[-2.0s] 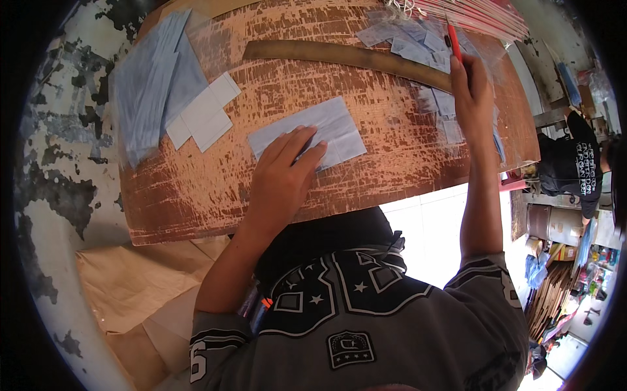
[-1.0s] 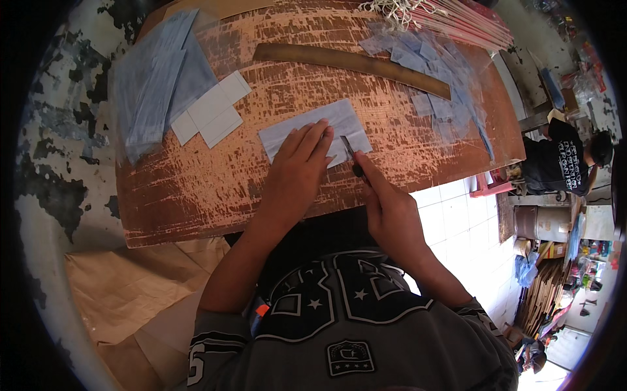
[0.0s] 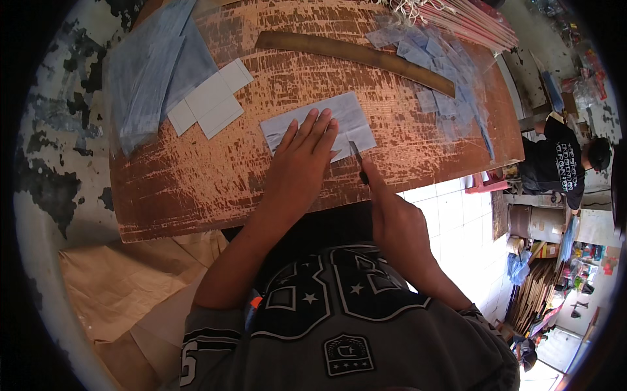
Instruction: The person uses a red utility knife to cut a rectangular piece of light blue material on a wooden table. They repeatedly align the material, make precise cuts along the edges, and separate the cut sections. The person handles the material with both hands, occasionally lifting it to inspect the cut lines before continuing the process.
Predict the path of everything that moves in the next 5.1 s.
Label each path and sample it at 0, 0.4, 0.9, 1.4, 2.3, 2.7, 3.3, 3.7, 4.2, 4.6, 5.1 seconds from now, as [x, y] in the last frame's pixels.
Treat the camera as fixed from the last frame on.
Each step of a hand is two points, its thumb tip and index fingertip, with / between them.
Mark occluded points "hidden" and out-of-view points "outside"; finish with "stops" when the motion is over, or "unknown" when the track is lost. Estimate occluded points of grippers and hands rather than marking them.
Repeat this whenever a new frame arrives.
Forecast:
red utility knife: [367, 178] [373, 190] [369, 162] [367, 164] [370, 177] [373, 188] [373, 164] [368, 163] [366, 163] [367, 168] [374, 187]
right hand: [377, 206]/[373, 160] [383, 216]/[377, 176] [380, 185]/[373, 146] [377, 185]/[368, 147] [379, 203]/[372, 160] [383, 214]/[377, 172] [381, 188]/[375, 147] [377, 185]/[369, 146] [375, 185]/[368, 145] [376, 191]/[370, 151] [383, 213]/[378, 171]

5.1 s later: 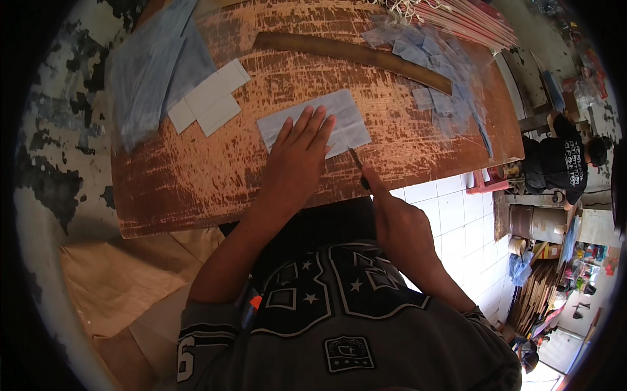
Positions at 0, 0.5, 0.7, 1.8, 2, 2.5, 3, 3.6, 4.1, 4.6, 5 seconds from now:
red utility knife: [369, 184] [373, 185] [378, 169] [363, 158] [363, 158] [363, 161] [365, 169] [370, 184] [391, 183] [447, 121] [436, 110]
right hand: [379, 210]/[373, 168] [384, 210]/[377, 167] [386, 193]/[381, 152] [372, 182]/[363, 140] [372, 182]/[364, 140] [373, 184]/[364, 144] [376, 192]/[368, 153] [380, 211]/[374, 167] [401, 197]/[394, 159] [442, 135]/[440, 117] [433, 120]/[441, 102]

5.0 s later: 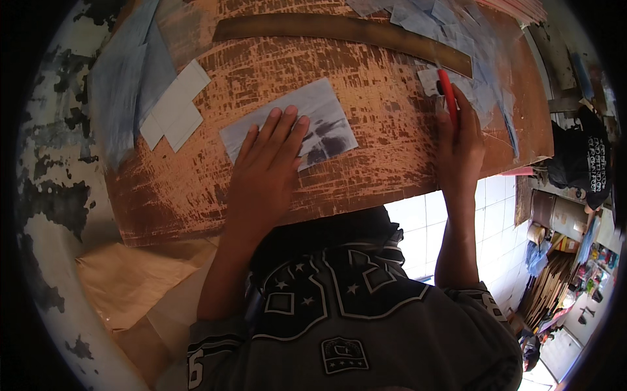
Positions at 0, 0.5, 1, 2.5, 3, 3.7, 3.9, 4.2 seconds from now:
red utility knife: [449, 98] [434, 101] [432, 100] [437, 107] stops
stack of light blue rectangular plastic sheets: [290, 131] [293, 129] [291, 132] [286, 136] [277, 136] [280, 121] [273, 124] [272, 137]
left hand: [295, 157]/[305, 119] [292, 155]/[301, 121] [291, 153]/[303, 120] [220, 179]/[207, 144] [228, 177]/[220, 172] [236, 159]/[232, 152] [222, 152]/[220, 150] [212, 119]/[224, 118]
right hand: [445, 111]/[456, 88] [430, 116]/[445, 94] [428, 115]/[446, 95] [357, 115]/[362, 84] [353, 111]/[350, 94] [346, 111]/[347, 104] [345, 127]/[350, 119] [335, 153]/[329, 143]

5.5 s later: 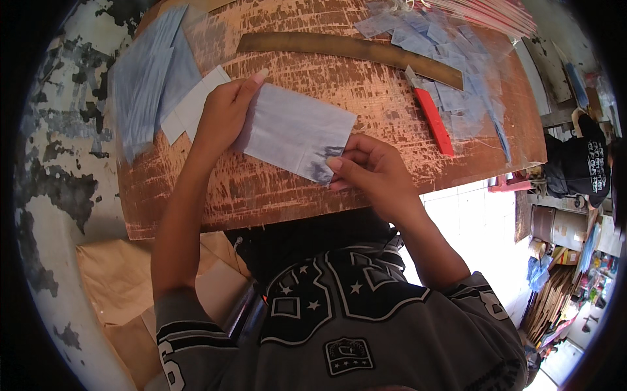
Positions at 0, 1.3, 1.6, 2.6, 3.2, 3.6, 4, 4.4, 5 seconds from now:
red utility knife: [431, 113] [349, 171] [349, 173] [351, 173] [358, 180] [364, 184] [368, 188] [374, 192] [357, 178]
left hand: [260, 74]/[250, 104] [278, 81]/[260, 94] [279, 81]/[262, 91] stops
right hand: [335, 160]/[329, 150] [374, 185]/[338, 156] [370, 183]/[341, 158] [384, 184]/[339, 157] [390, 192]/[344, 162] [387, 194]/[352, 168] [397, 199]/[358, 173] [402, 205]/[363, 178] [384, 190]/[345, 163]

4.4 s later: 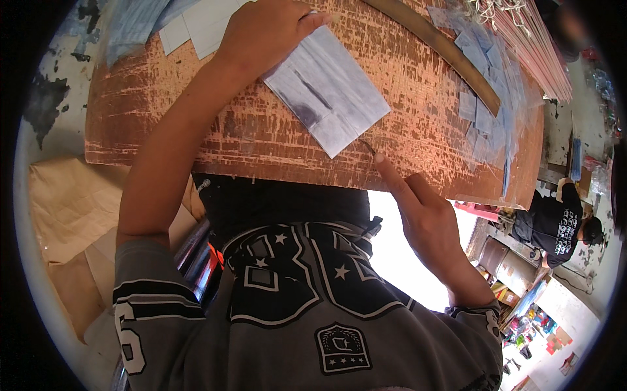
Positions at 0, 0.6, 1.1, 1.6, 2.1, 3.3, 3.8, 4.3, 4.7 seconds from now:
red utility knife: [391, 180] [381, 160] [372, 153] [369, 153] [379, 165] [407, 189] [439, 194] [443, 200] [437, 186]
stack of light blue rectangular plastic sheets: [318, 85] [319, 86] [319, 87] [320, 87] [321, 88] [318, 81] [312, 76] [313, 73] [308, 74]
right hand: [405, 200]/[382, 161] [395, 180]/[372, 138] [391, 175]/[364, 130] [396, 177]/[363, 128] [399, 186]/[371, 141] [413, 193]/[399, 159] [431, 190]/[437, 154] [430, 194]/[435, 161] [422, 185]/[424, 149]

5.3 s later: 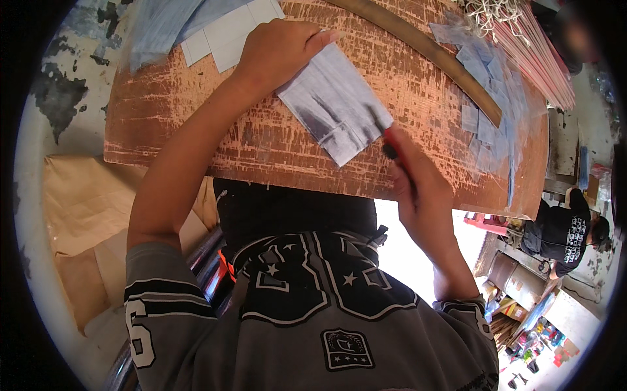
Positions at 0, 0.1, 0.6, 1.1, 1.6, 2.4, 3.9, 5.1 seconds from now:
red utility knife: [398, 156] [419, 137] [445, 89] [455, 91] [469, 94] stops
stack of light blue rectangular plastic sheets: [328, 100] [328, 100] [335, 64] [347, 62] [333, 88] [325, 98] [328, 96] [316, 100]
left hand: [335, 36]/[307, 48] [335, 35]/[307, 47] [297, 1]/[287, 23] outside/[271, 35] [284, 94]/[263, 96] [285, 108]/[287, 98] [292, 108]/[282, 103] [273, 112]/[279, 85]
right hand: [400, 171]/[396, 128] [415, 153]/[421, 114] [436, 105]/[453, 80] [420, 83]/[422, 69] [398, 91]/[399, 81] [380, 114]/[383, 99] [397, 105]/[400, 94] [402, 114]/[368, 130]

